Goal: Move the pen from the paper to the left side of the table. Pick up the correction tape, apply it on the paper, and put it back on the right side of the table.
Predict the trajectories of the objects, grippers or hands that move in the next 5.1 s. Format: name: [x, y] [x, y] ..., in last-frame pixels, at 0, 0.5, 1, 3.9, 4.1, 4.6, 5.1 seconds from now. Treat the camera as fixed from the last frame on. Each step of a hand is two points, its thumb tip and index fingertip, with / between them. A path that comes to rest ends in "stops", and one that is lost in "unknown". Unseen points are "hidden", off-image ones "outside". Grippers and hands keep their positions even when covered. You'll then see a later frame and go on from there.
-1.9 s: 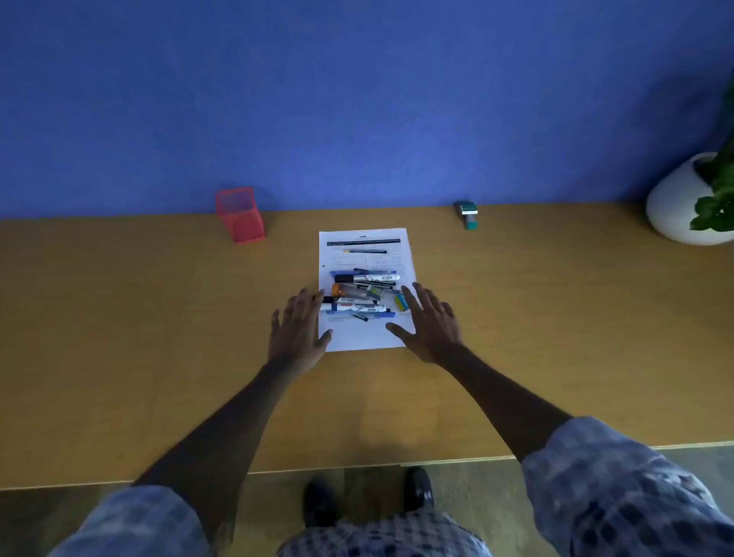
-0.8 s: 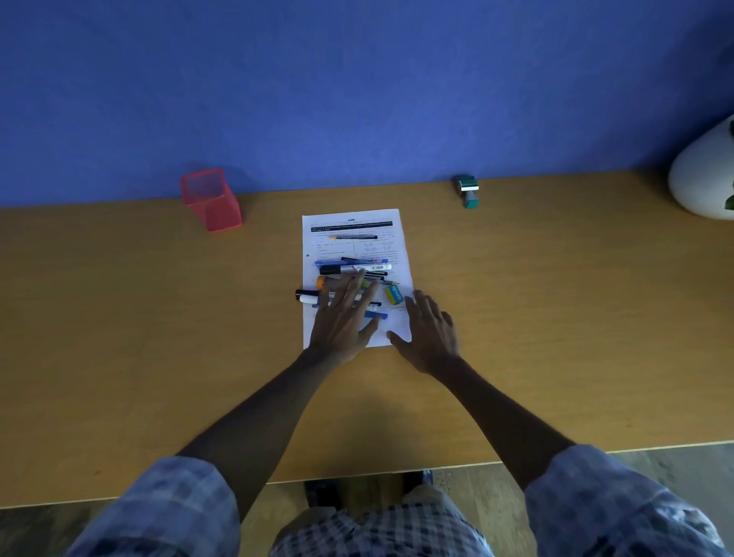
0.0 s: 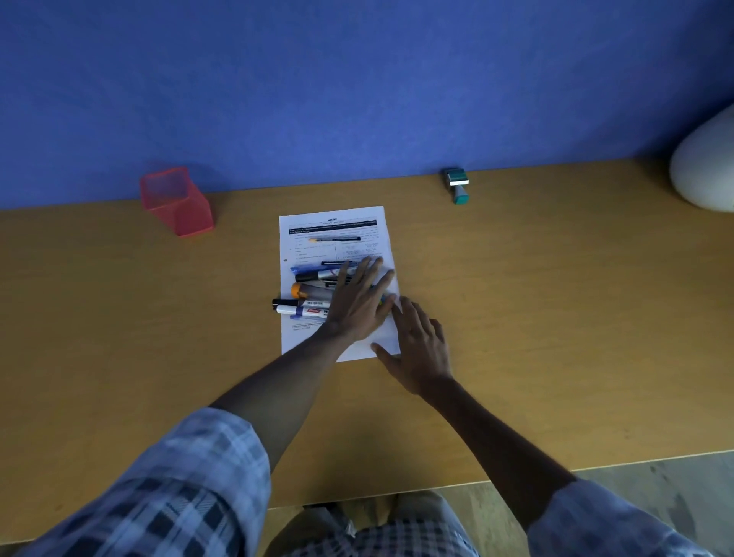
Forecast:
white marker with black cap: [321, 274] [287, 279] [228, 290] hidden [196, 292] stops
blue ballpoint pen: [318, 268] [291, 270] [234, 281] hidden [198, 283] stops
small dark pencil stub: [336, 263] [307, 263] [248, 271] hidden hidden [188, 279] [188, 279]
teal and yellow eraser: [358, 297] [348, 294] [292, 297] hidden hidden [236, 304] [236, 304]
clear tube with orange cap: [310, 291] [279, 294] [221, 305] hidden [174, 313] stops
white marker with black cap: [300, 303] [276, 306] [216, 317] hidden [184, 324] stops
white marker with blue band: [306, 311] [273, 319] [211, 331] hidden [181, 337] stops
clear pen with blue cap: [295, 329] [270, 327] [216, 341] hidden [207, 333] stops
left hand: [392, 294]/[387, 270] [353, 295]/[347, 271] [296, 299]/[292, 274] unknown
right hand: [376, 342]/[396, 300] [376, 343]/[398, 305] [376, 344]/[398, 306] [376, 343]/[399, 305] [380, 328]/[402, 299] [425, 253]/[442, 233] [443, 215]/[462, 196]

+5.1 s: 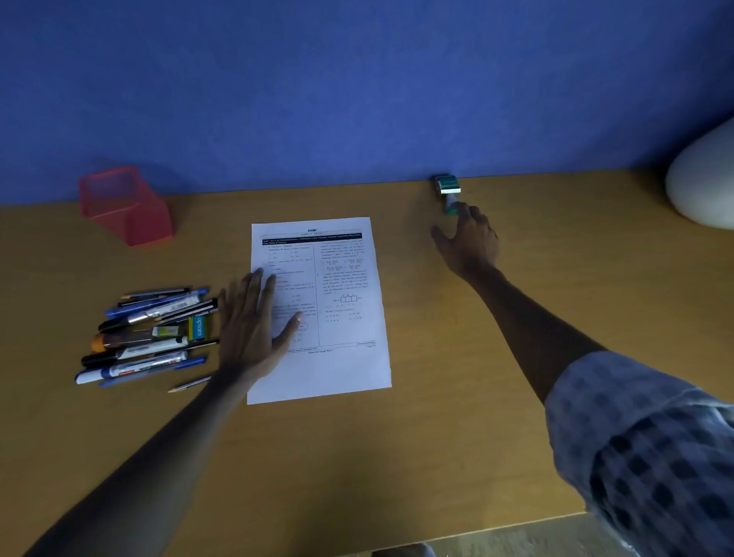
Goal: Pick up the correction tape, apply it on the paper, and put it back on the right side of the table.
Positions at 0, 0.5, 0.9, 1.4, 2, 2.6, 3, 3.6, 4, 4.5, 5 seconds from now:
teal and grey stamp (correction tape): [447, 193] [446, 191] [450, 193] [455, 193] [461, 216] [510, 271] [495, 276] [396, 331] [371, 359] [360, 358] [360, 360]
left hand: [296, 314]/[271, 279] [280, 317]/[258, 281] [283, 315]/[259, 281] [276, 319]/[261, 284] [273, 323]/[255, 289] stops
right hand: [434, 227]/[454, 207] [444, 204]/[462, 197] [452, 198]/[461, 205] [469, 193]/[465, 190] [481, 221]/[453, 213] [483, 273]/[463, 255] [476, 277]/[459, 272] [419, 315]/[409, 322] [383, 345]/[387, 345] [371, 345]/[379, 350] [369, 347]/[376, 350]

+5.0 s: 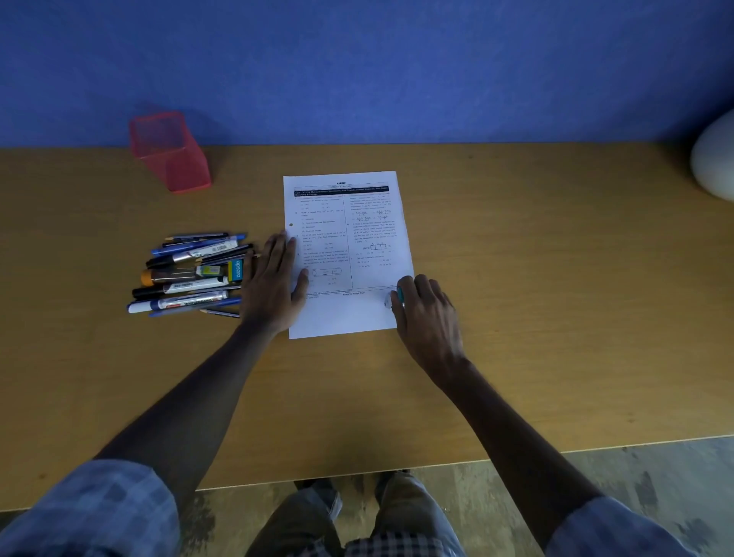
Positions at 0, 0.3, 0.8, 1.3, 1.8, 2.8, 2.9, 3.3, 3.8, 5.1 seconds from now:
teal and grey stamp (correction tape): [395, 299] [391, 300] [389, 303] [388, 301] [388, 301] [426, 290] [437, 290] [479, 273] [493, 264] [480, 174]
right hand: [400, 291]/[405, 295] [401, 294]/[406, 297] [402, 297]/[402, 302] [401, 295]/[402, 301] [402, 295]/[401, 299] [441, 276]/[436, 286] [457, 277]/[447, 289] [492, 263]/[492, 276] [501, 258]/[502, 270] [475, 181]/[486, 169]

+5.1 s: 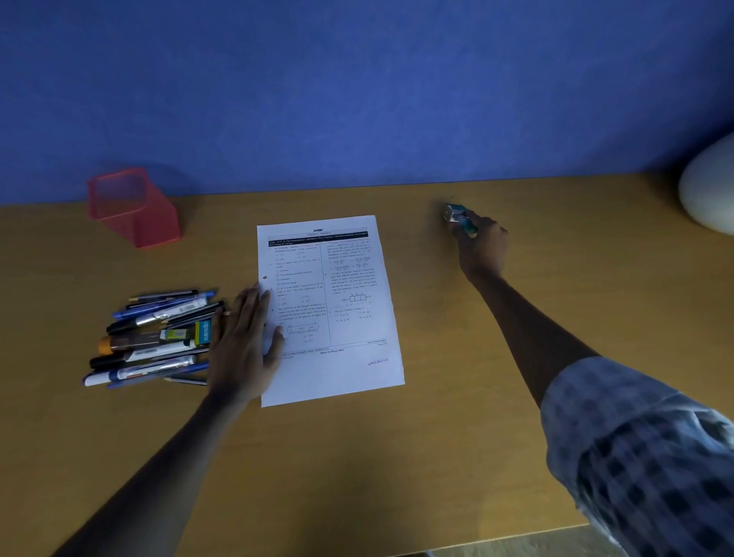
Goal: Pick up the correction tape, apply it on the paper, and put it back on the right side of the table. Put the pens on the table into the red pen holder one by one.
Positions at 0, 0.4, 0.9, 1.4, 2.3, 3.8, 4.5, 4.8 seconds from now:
teal and grey stamp (correction tape): [460, 218] [456, 208] stops
left hand: [278, 329]/[264, 294] [278, 328]/[264, 293] [277, 328]/[263, 293] [277, 329]/[264, 294] [248, 356]/[238, 322] [221, 386]/[222, 352] [144, 386]/[144, 344] [154, 365]/[147, 330]
right hand: [456, 225]/[467, 211] [458, 217]/[464, 203] [455, 214]/[470, 195] [439, 256]/[463, 221] [395, 328]/[405, 302] [388, 363]/[382, 326] [230, 378]/[225, 349] [204, 356]/[201, 322]

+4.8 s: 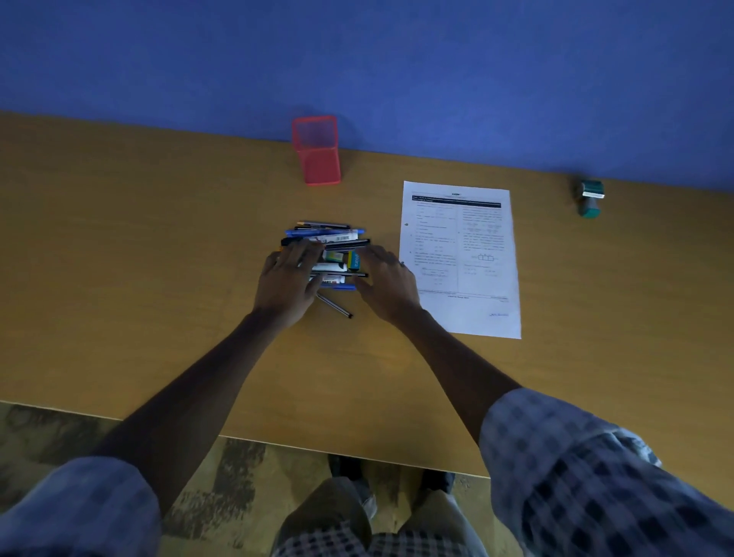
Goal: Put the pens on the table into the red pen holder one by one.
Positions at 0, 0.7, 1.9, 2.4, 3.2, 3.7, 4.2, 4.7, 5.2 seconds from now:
white marker with black cap: [323, 239] [323, 239] [323, 239] [323, 239] [323, 239] [326, 241] [318, 185] [341, 102] [320, 106]
short black striped pencil: [325, 224] [325, 224] [325, 224] [325, 224] [325, 224] [325, 219] [284, 130] [289, 102] [299, 117]
teal and yellow eraser: [352, 261] [354, 246] [328, 133] [327, 171] stops
small clear case with yellow-green label: [333, 257] [332, 246] [306, 132] [312, 157] [312, 157] [312, 157] [312, 157] [312, 157] hidden
left hand: [320, 275]/[318, 247] [316, 250]/[316, 249] [296, 130]/[297, 129] [297, 144]/[294, 133] [310, 222]/[316, 223] [310, 221]/[313, 218] [286, 149]/[288, 145] [291, 117]/[292, 117] [301, 129]/[297, 130]
right hand: [359, 277]/[359, 250] [345, 254]/[346, 232] [325, 134]/[323, 117] [339, 151]/[338, 151] [347, 238]/[342, 230] [347, 240]/[342, 232] [347, 204]/[345, 198] [338, 134]/[344, 135] [314, 133]/[329, 136]

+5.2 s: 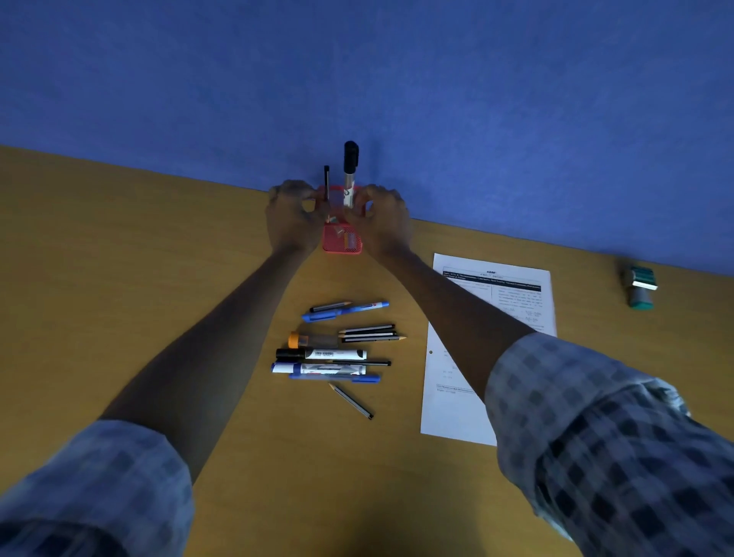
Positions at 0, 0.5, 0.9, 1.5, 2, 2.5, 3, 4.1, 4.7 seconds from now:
white marker with black cap: [350, 178] [345, 216] stops
blue ballpoint pen: [345, 310] [345, 310] [345, 310] [350, 313] [344, 321] [375, 240] [377, 164] [354, 208] [354, 208]
short black striped pencil: [327, 189] [351, 216] [351, 216] [351, 216] [351, 216] [351, 216] hidden hidden hidden
small dark pencil stub: [330, 306] [330, 306] [330, 306] [342, 306] [333, 304] [316, 228] [326, 186] hidden [326, 234]
left hand: [328, 200]/[322, 199] [329, 202]/[320, 200] [332, 260]/[329, 260] [345, 299]/[345, 302] [334, 307]/[337, 303] [308, 217]/[308, 215] [316, 175]/[315, 173] [323, 212]/[325, 209] [364, 327]/[365, 326]
right hand: [342, 207]/[357, 210] [355, 209]/[366, 207] [366, 268]/[369, 257] [351, 312]/[349, 298] [359, 315]/[353, 305] [373, 262]/[380, 256] [368, 185]/[375, 188] [374, 247]/[377, 245] [381, 327]/[372, 324]

